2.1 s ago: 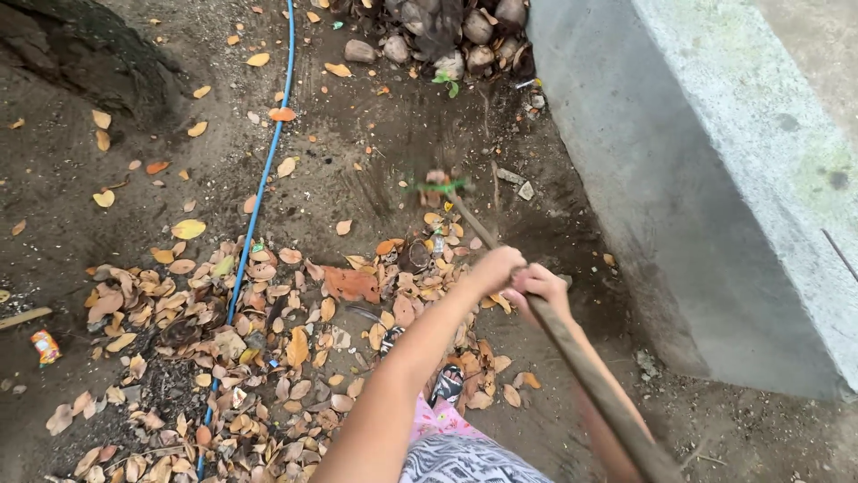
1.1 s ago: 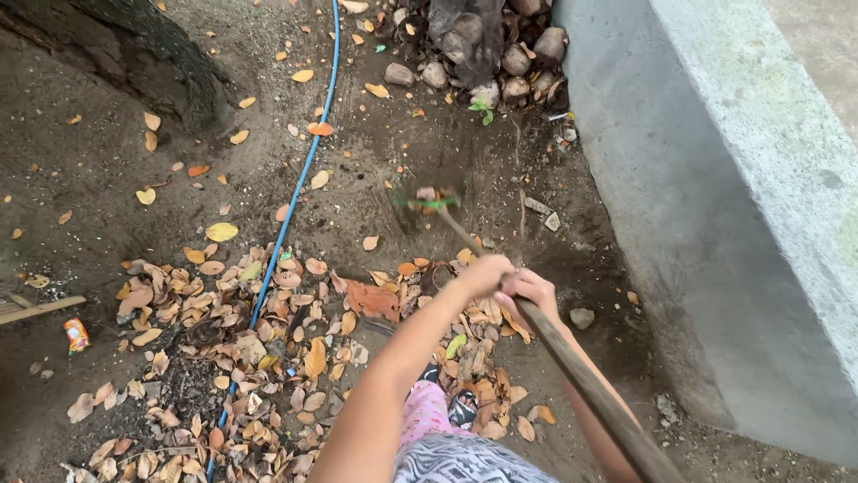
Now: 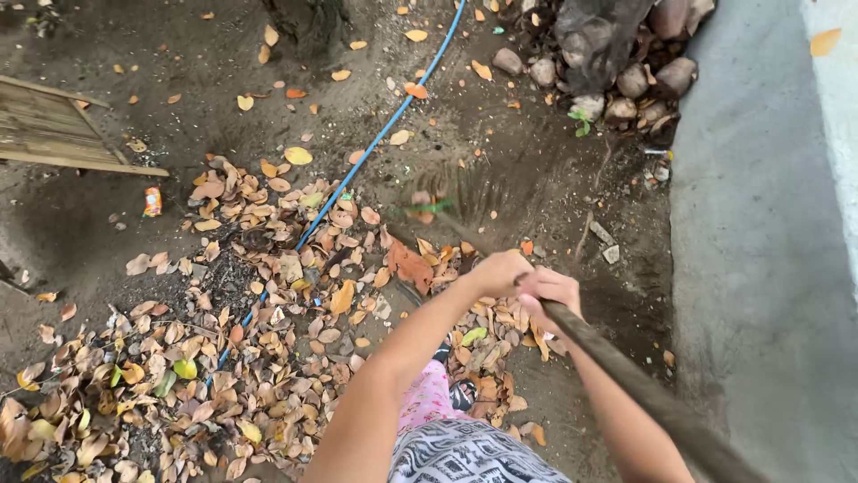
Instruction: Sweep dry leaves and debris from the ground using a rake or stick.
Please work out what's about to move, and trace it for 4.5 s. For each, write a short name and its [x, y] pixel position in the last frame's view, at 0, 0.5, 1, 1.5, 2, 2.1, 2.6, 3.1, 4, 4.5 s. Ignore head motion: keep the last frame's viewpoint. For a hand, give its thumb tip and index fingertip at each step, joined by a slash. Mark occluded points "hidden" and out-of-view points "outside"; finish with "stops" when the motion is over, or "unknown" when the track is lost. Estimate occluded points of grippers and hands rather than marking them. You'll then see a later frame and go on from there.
green rake with long wooden handle: [552, 309] [624, 269] [582, 128] [576, 32] outside outside outside outside outside outside
left hand: [523, 285]/[521, 283] [565, 257]/[561, 246] [530, 122]/[538, 118] [553, 34]/[558, 20] outside outside outside outside outside outside
right hand: [523, 295]/[526, 295] [598, 249]/[595, 264] [559, 111]/[576, 95] [551, 24]/[558, 6] outside outside outside outside outside outside

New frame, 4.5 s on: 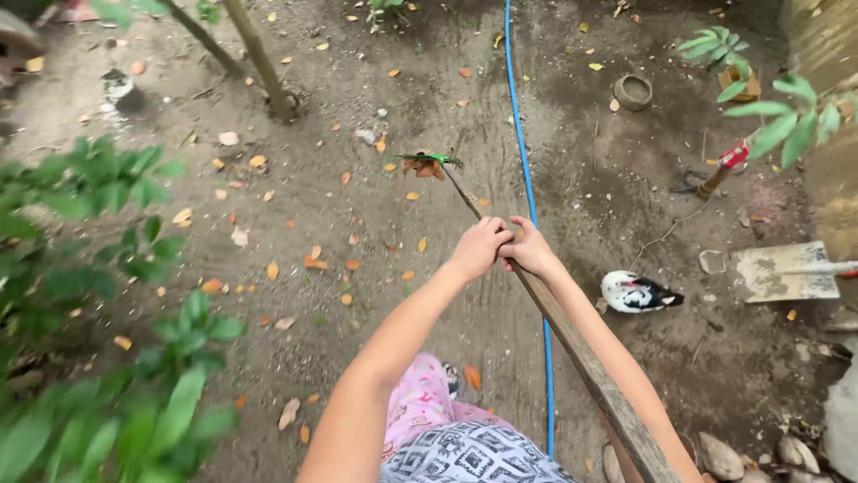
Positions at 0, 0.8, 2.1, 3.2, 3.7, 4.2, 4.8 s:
green rake with long wooden handle: [534, 286] [564, 69] outside outside outside outside outside
left hand: [505, 248]/[510, 240] [558, 40]/[566, 30] outside outside outside outside outside
right hand: [501, 251]/[511, 217] [553, 44]/[568, 33] outside outside outside outside outside

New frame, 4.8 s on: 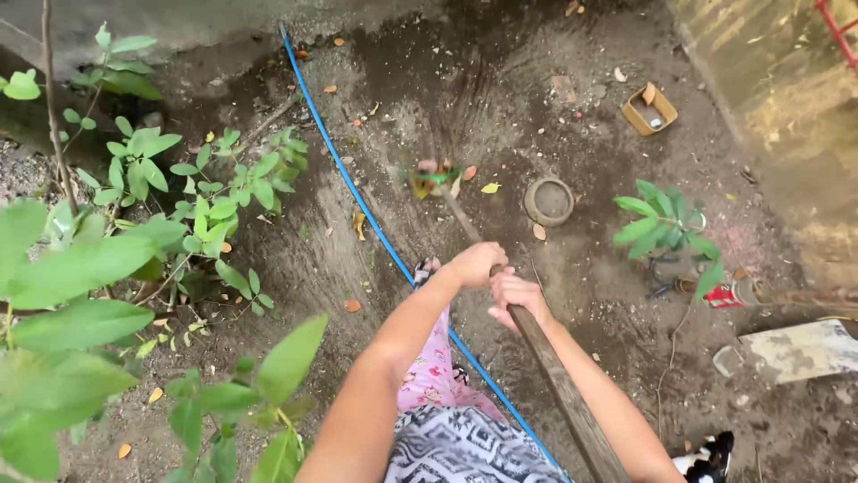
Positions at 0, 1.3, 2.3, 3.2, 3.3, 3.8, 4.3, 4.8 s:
green rake with long wooden handle: [517, 313] [450, 35] outside outside outside [458, 48] [522, 139] [473, 93]
left hand: [506, 274]/[497, 272] [418, 24]/[420, 25] outside outside outside [435, 49]/[432, 44] [492, 142]/[490, 135] [429, 72]/[429, 64]
right hand: [488, 309]/[506, 308] [416, 9]/[424, 4] outside outside outside [428, 41]/[438, 31] [491, 136]/[506, 126] [436, 89]/[439, 82]

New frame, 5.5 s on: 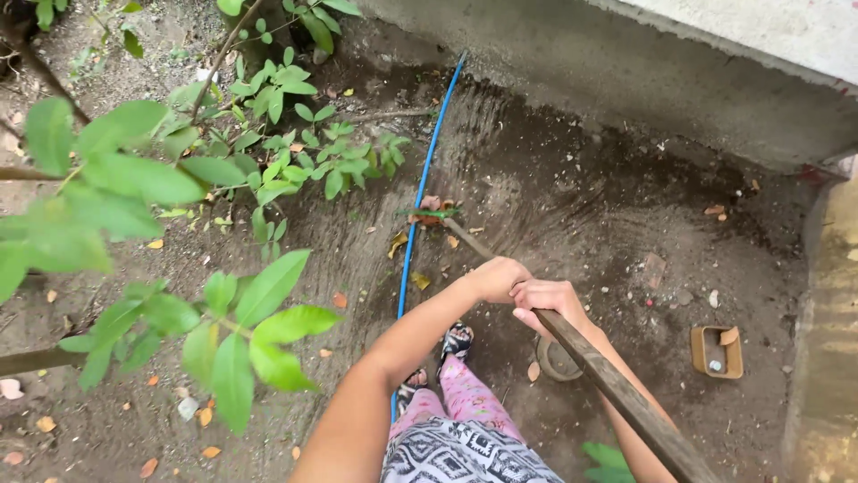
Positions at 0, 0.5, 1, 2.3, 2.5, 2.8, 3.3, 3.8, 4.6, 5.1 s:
green rake with long wooden handle: [547, 317] [497, 374] outside outside outside outside outside outside outside outside
left hand: [525, 297]/[530, 288] [494, 325]/[500, 321] outside outside outside outside outside outside outside outside
right hand: [517, 309]/[527, 309] [459, 360]/[470, 364] outside outside outside outside outside outside outside outside

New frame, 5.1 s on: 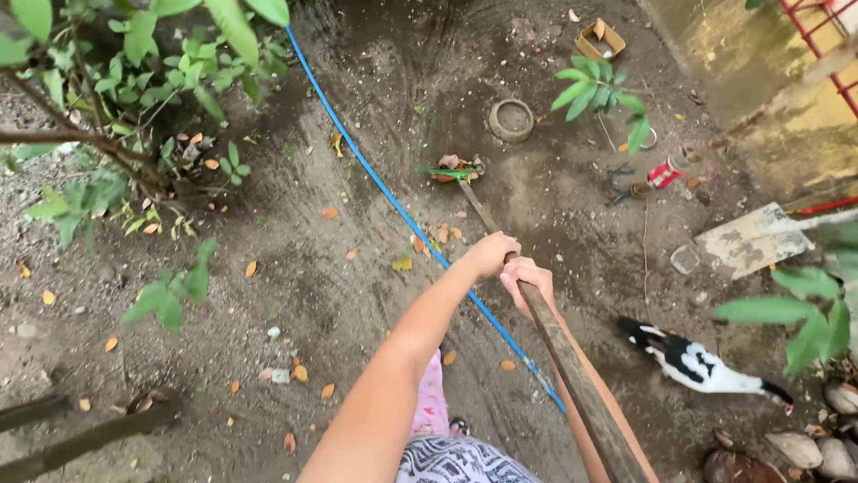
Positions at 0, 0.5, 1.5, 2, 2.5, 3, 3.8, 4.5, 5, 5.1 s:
green rake with long wooden handle: [531, 297] [613, 459] [438, 312] [398, 152] [423, 143] [374, 210] [430, 369] [299, 375] [268, 435] [250, 445]
left hand: [514, 263]/[512, 260] [575, 407]/[576, 394] [412, 289]/[412, 276] [373, 136]/[372, 134] [404, 158]/[398, 156] [353, 201]/[349, 201] [405, 349]/[397, 341] [275, 344]/[274, 338] [269, 394]/[262, 388] [246, 404]/[240, 400]
right hand: [504, 274]/[508, 281] [579, 473]/[585, 481] [383, 321]/[401, 326] [360, 155]/[363, 147] [377, 134]/[383, 133] [328, 216]/[325, 216] [377, 440]/[400, 425] [243, 420]/[255, 406] outside outside

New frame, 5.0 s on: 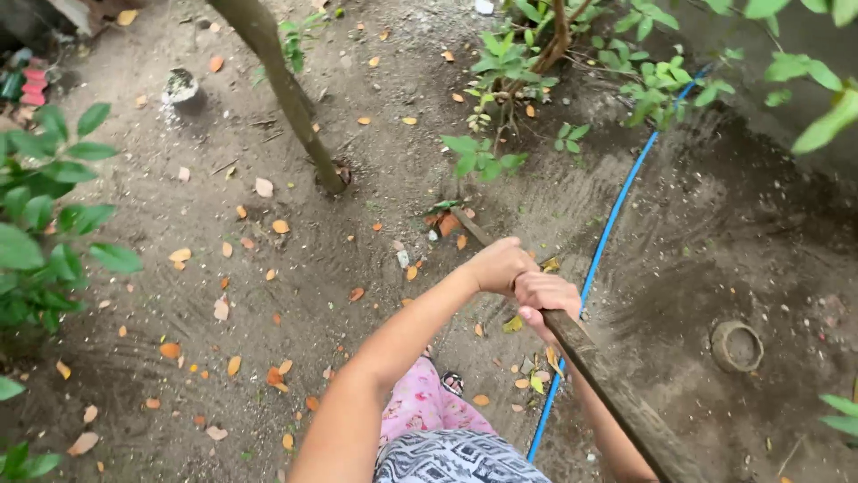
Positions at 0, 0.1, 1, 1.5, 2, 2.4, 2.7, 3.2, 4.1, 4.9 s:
green rake with long wooden handle: [555, 319] [535, 308] [415, 100] [424, 6] outside outside outside outside [462, 47] [417, 150]
left hand: [527, 288]/[530, 281] [509, 274]/[510, 268] [411, 79]/[414, 76] outside outside outside outside outside [462, 57]/[463, 57] [413, 149]/[418, 142]
right hand: [523, 305]/[534, 308] [496, 293]/[510, 297] [381, 74]/[389, 64] outside outside outside outside outside [439, 2]/[443, 9] [375, 108]/[390, 119]

